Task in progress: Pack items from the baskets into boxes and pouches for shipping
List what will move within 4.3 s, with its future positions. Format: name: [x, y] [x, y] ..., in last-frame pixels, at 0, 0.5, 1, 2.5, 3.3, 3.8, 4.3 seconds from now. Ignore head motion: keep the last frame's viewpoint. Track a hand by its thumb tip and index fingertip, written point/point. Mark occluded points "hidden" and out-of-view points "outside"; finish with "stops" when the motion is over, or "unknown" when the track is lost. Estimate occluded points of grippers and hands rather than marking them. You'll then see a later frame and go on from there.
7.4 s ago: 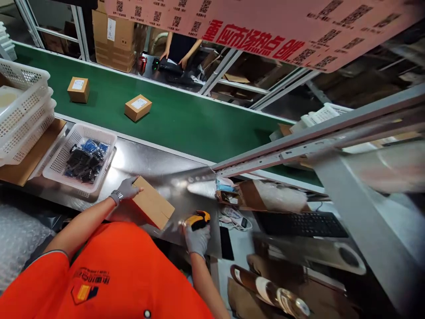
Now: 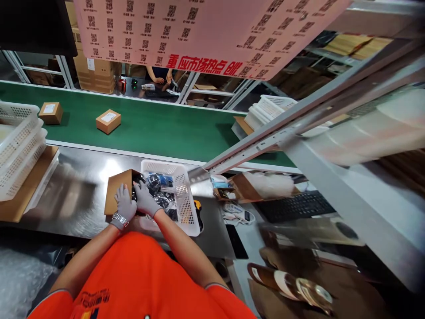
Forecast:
small brown cardboard box: [121, 192] [114, 191] [120, 197] [120, 199] [121, 200] [118, 202] [118, 202]
bunch of blue and dark bagged parts: [139, 184] [115, 197] [122, 200] [112, 203] hidden hidden hidden
bunch of black bagged parts: [153, 184] [153, 184] [155, 188] [117, 191] [121, 201] [124, 204] [123, 205]
left hand: [132, 203]/[127, 186] [108, 198]/[108, 188] [111, 196]/[98, 186] [100, 200]/[103, 196] [98, 201]/[101, 199] stops

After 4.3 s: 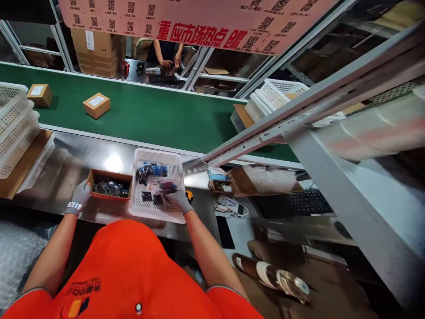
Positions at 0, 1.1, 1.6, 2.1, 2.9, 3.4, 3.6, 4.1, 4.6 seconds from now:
small flat black packets: [152, 198] [152, 198] [152, 198] [154, 198] [148, 173] [160, 171] [167, 167] [102, 185] hidden
bunch of blue bagged circuit boards: [155, 169] [155, 169] [155, 169] [155, 169] [158, 172] [158, 170] [161, 167] [103, 185] [117, 186]
left hand: [89, 184]/[93, 183] [94, 185]/[98, 180] [110, 185]/[114, 179] [118, 191]/[117, 187] [117, 193]/[119, 192] [114, 193]/[116, 185] [93, 186]/[95, 179] [94, 187]/[98, 180] [113, 191]/[112, 190]

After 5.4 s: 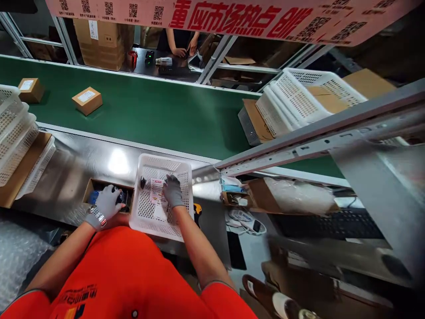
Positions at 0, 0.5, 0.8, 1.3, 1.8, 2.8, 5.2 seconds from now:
bunch of blue bagged circuit boards: [113, 196] [112, 198] [122, 198] [120, 198] [119, 197] [121, 198] [113, 203]
small black bagged part: [171, 180] [158, 180] [146, 186] [98, 198] hidden hidden hidden
small black bagged part: [143, 183] [143, 183] [144, 187] [102, 198] hidden hidden hidden
red and white printed card: [157, 188] [157, 188] [157, 188] [157, 188] [159, 186] [164, 181] hidden
left hand: [123, 203]/[121, 191] [120, 201]/[120, 197] [120, 202]/[121, 192] [96, 191]/[101, 185] [110, 199]/[109, 193] [111, 197]/[115, 191] unknown
right hand: [164, 185]/[162, 177] [158, 186]/[154, 178] [145, 190]/[144, 183] [108, 205]/[104, 189] unknown

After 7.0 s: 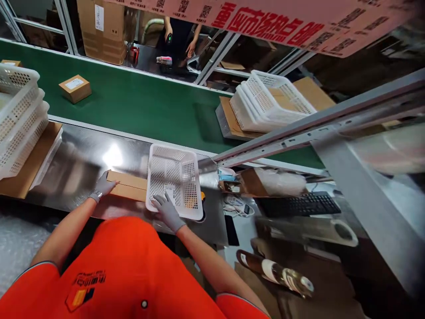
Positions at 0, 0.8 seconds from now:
white perforated plastic basket: [173, 181] [180, 164]
right hand: [158, 212]/[151, 202] [130, 206]/[125, 188]

